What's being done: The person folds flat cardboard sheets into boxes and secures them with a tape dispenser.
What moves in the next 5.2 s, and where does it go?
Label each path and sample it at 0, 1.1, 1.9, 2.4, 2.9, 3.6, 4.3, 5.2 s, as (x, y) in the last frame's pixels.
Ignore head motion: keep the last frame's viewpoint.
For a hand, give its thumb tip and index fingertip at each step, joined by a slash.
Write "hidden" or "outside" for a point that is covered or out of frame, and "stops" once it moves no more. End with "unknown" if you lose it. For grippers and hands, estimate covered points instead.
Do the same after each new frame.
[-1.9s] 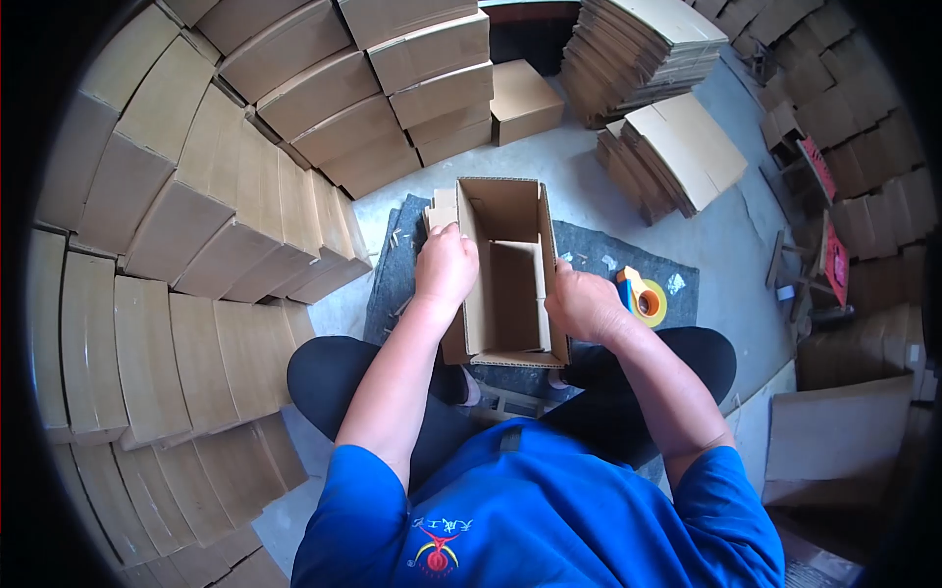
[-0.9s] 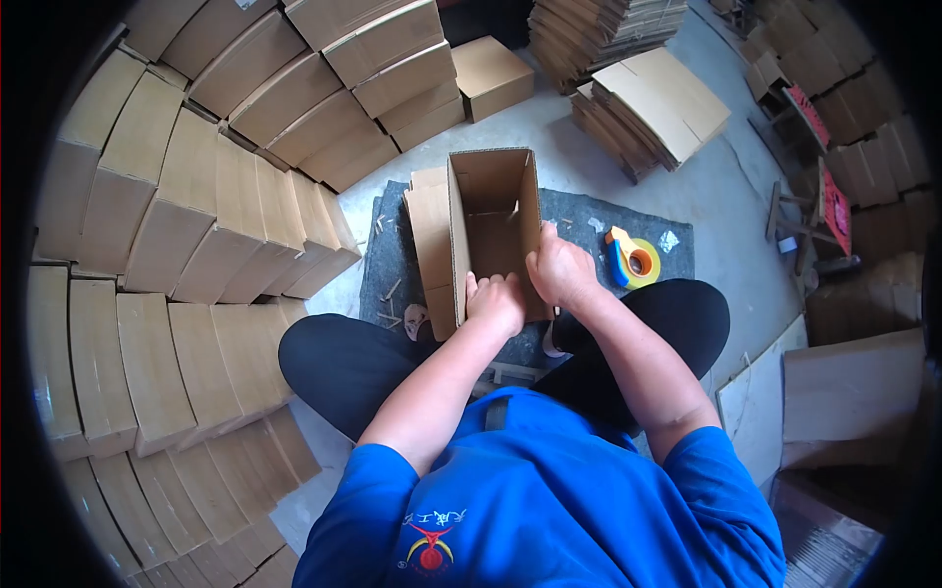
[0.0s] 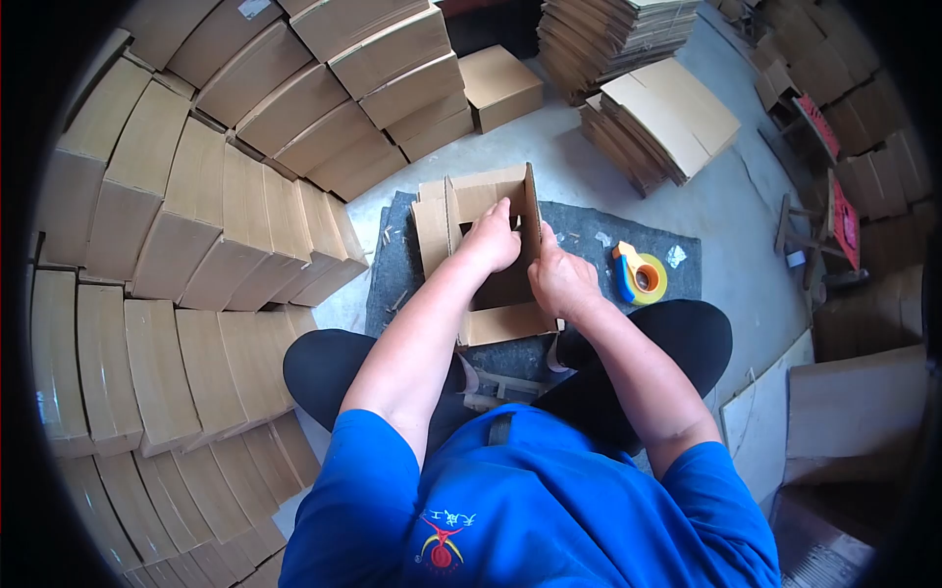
brown cardboard box: (495, 265) (493, 249) (484, 249) (487, 247) (479, 233) (482, 226) (478, 241) (478, 241)
blue and orange tape dispenser with yellow tape: (639, 275) (639, 275) (639, 275) (639, 275) (639, 275) (639, 267) (602, 223) (510, 210)
left hand: (504, 230)/(498, 194) (531, 315)/(496, 264) (516, 333)/(497, 264) (507, 333)/(503, 258) (485, 307)/(498, 267) (489, 292)/(499, 267) (507, 240)/(541, 196) (437, 202)/(449, 205)
right hand: (538, 264)/(549, 228) (502, 218)/(501, 196) (470, 197)/(475, 171) (491, 222)/(479, 175) (492, 211)/(492, 171) (625, 288)/(637, 282) (624, 272)/(619, 233) (505, 195)/(546, 199)

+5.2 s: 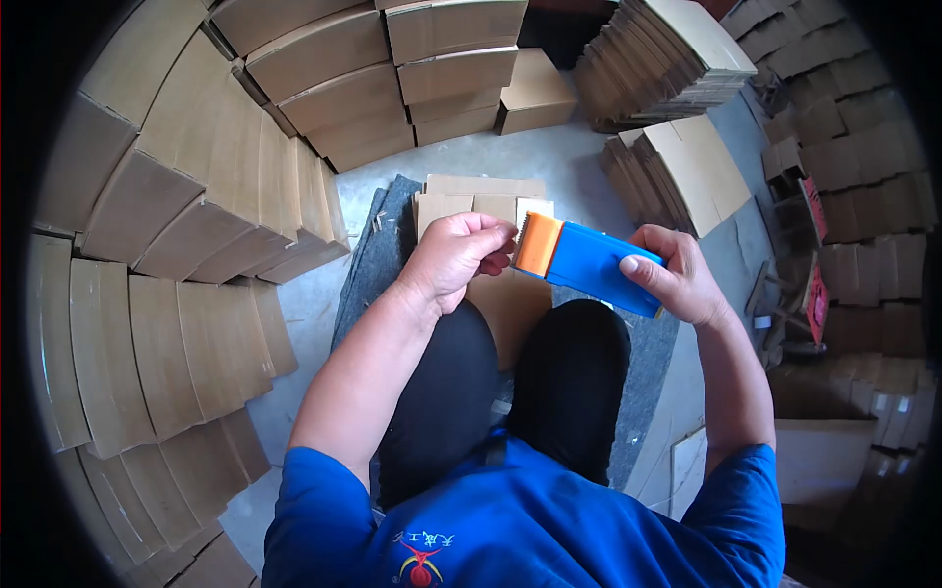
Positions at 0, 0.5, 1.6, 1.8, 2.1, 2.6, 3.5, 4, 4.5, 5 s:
blue and orange tape dispenser with yellow tape: (592, 265) (587, 216) (601, 219) (640, 232) (596, 229) (578, 250) (650, 364) (582, 390) (596, 337) (581, 339)
left hand: (506, 228)/(515, 233) (451, 201)/(448, 213) (526, 203)/(510, 203) (527, 202)/(510, 203) (526, 204)/(510, 203) (455, 190)/(443, 192) (542, 276)/(577, 324) (514, 363)/(524, 360) (449, 296)/(444, 308) (455, 302)/(457, 309)
right hand: (622, 264)/(626, 261) (597, 201)/(611, 216) (615, 206)/(622, 225) (649, 220)/(655, 233) (588, 226)/(609, 231) (559, 257)/(569, 247) (702, 366)/(678, 320) (614, 389)/(606, 362) (615, 328)/(613, 317) (599, 332)/(597, 323)

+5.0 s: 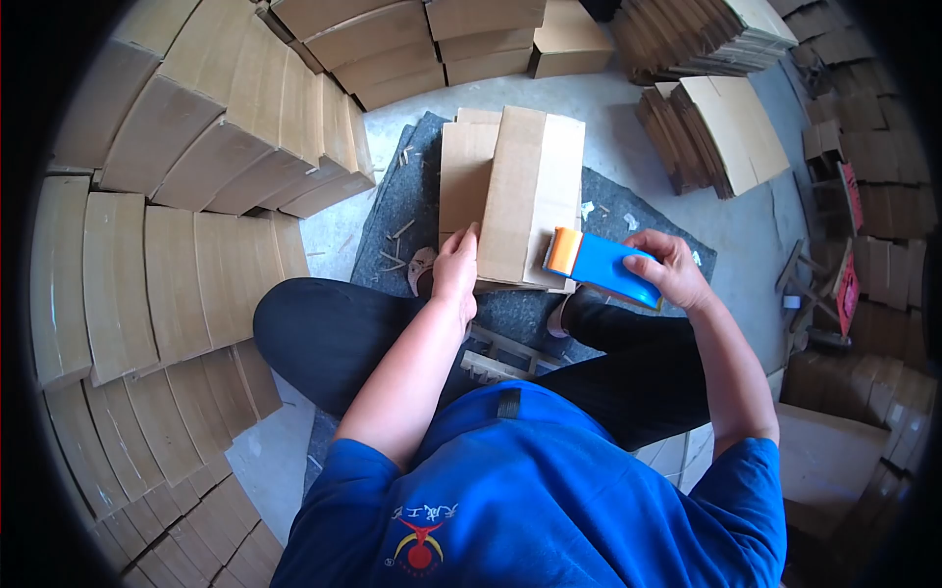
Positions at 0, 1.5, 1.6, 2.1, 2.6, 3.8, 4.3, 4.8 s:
brown cardboard box: (531, 198) (536, 189) (540, 192) (544, 196) (525, 176) (515, 166) stops
blue and orange tape dispenser with yellow tape: (606, 266) (599, 289) (595, 303) (549, 309) (634, 245) (608, 276) (601, 242) (540, 138)
left hand: (475, 223)/(478, 233) (550, 277)/(542, 221) (551, 275)/(546, 222) (525, 120)/(504, 99) (445, 155)/(429, 171) (529, 221)/(557, 242) (477, 202)/(485, 209) (415, 131)/(408, 149)
right hand: (626, 262)/(624, 255) (558, 294)/(563, 255) (556, 308)/(557, 280) (552, 316)/(571, 301) (631, 247)/(639, 236) (641, 280)/(623, 254) (633, 235)/(617, 218) (516, 112)/(539, 110)

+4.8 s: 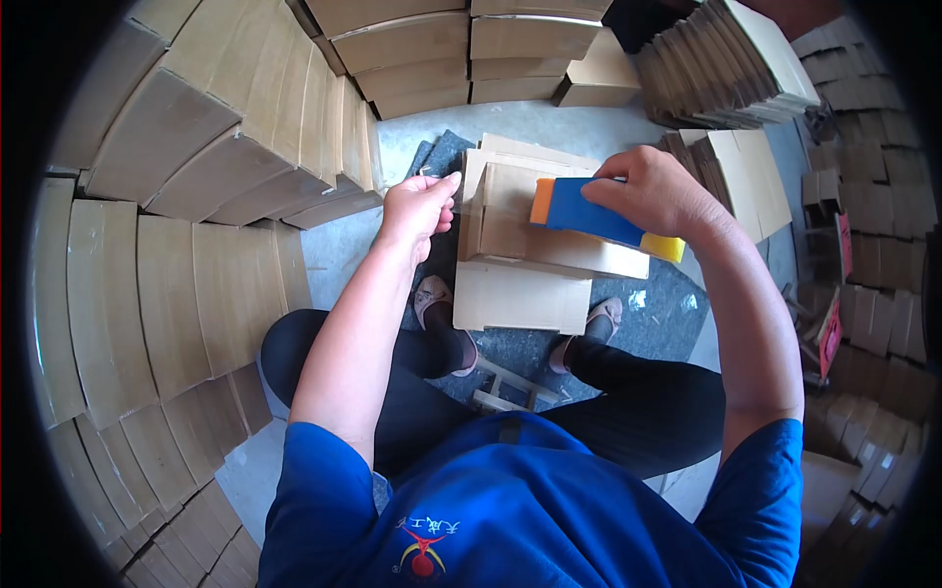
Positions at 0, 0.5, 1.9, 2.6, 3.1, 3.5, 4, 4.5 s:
brown cardboard box: (556, 228) (544, 229) (565, 232) (568, 236) (575, 231) (569, 231) (578, 230) (582, 234)
blue and orange tape dispenser with yellow tape: (601, 215) (562, 209) (693, 247) (697, 257) (695, 259) (701, 261) (691, 271) (664, 290)
left hand: (458, 173)/(448, 191) (463, 195)/(462, 202) (488, 189)/(478, 187) (641, 290)/(626, 225) (645, 289)/(629, 221) (647, 273)/(637, 206) (647, 272)/(639, 207) (636, 266)/(647, 244)
right hand: (585, 187)/(600, 180) (560, 197)/(574, 188) (686, 242)/(682, 232) (691, 253)/(683, 240) (694, 257)/(682, 244) (701, 260)/(688, 246) (687, 272)/(684, 257) (629, 291)/(629, 250)

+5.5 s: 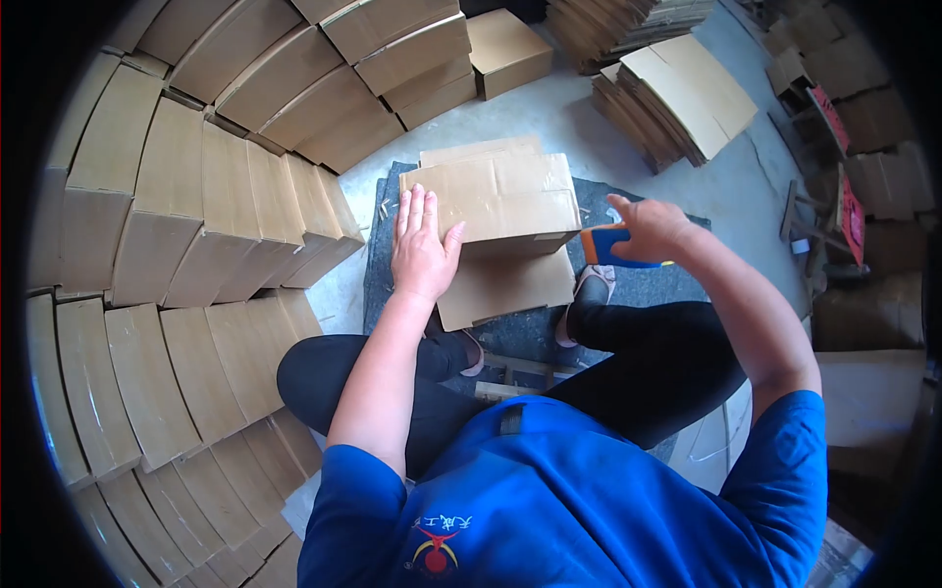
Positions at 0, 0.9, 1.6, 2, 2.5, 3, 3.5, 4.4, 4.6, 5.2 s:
brown cardboard box: (493, 203) (488, 197) (495, 182) (549, 197) (586, 221) (524, 131) (542, 122) (517, 158) (517, 157) (564, 62)
blue and orange tape dispenser with yellow tape: (621, 245) (637, 282) stops
left hand: (458, 225)/(427, 192) (413, 210)/(398, 196) (470, 235)/(407, 197) (532, 284)/(519, 238) (509, 221)/(495, 226) (495, 174)/(494, 172) (512, 178)/(511, 174) (519, 241)/(511, 237) (518, 240)/(511, 236) (547, 108)/(544, 109)
right hand: (620, 250)/(616, 196) (613, 236)/(626, 206) (563, 215)/(556, 160) (627, 191)/(617, 166) (656, 202)/(658, 184) (627, 147)/(620, 134) (571, 194)/(570, 155) (506, 136)/(513, 110) (498, 153)/(495, 128) (597, 104)/(585, 118)

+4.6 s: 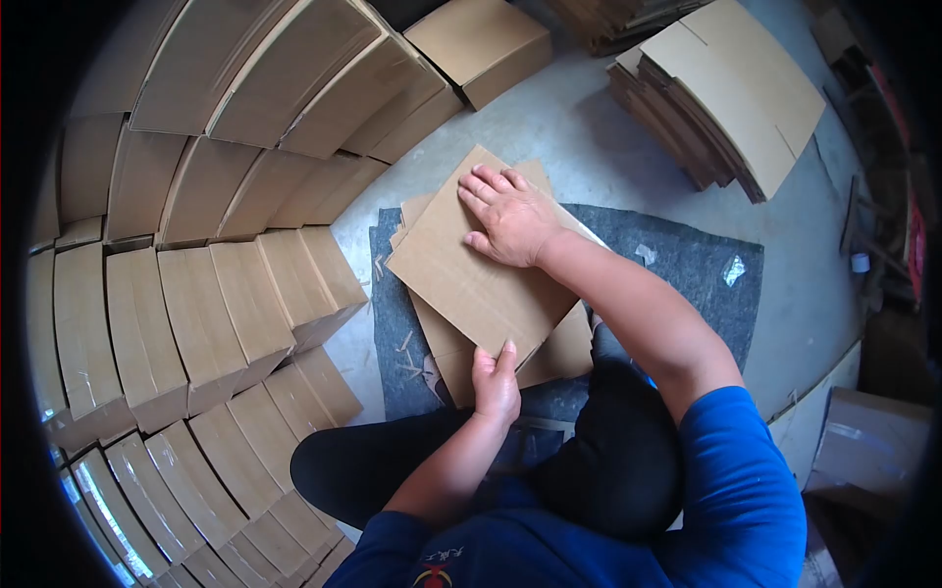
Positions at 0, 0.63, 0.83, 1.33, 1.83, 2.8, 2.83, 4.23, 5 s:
brown cardboard box: (489, 257) (547, 79) (510, 33) (452, 24) stops
brown cardboard box blank: (452, 345) (452, 345) (452, 345) (452, 345) (478, 308) (475, 456) (474, 455) (434, 443) (421, 454)
left hand: (509, 341)/(503, 330) (532, 155)/(530, 153) (484, 83)/(483, 80) (419, 278)/(391, 268) (445, 338)/(428, 327) (475, 372)/(474, 355) (472, 369)/(469, 361) (507, 418)/(500, 394) (454, 378)/(454, 337)
right hand: (470, 237)/(463, 196) (608, 141)/(596, 148) (557, 76)/(578, 89) (487, 85)/(490, 69) (550, 342)/(563, 308) (525, 392)/(535, 326) (535, 388)/(531, 326) (499, 458)/(517, 415) (501, 450)/(513, 404)

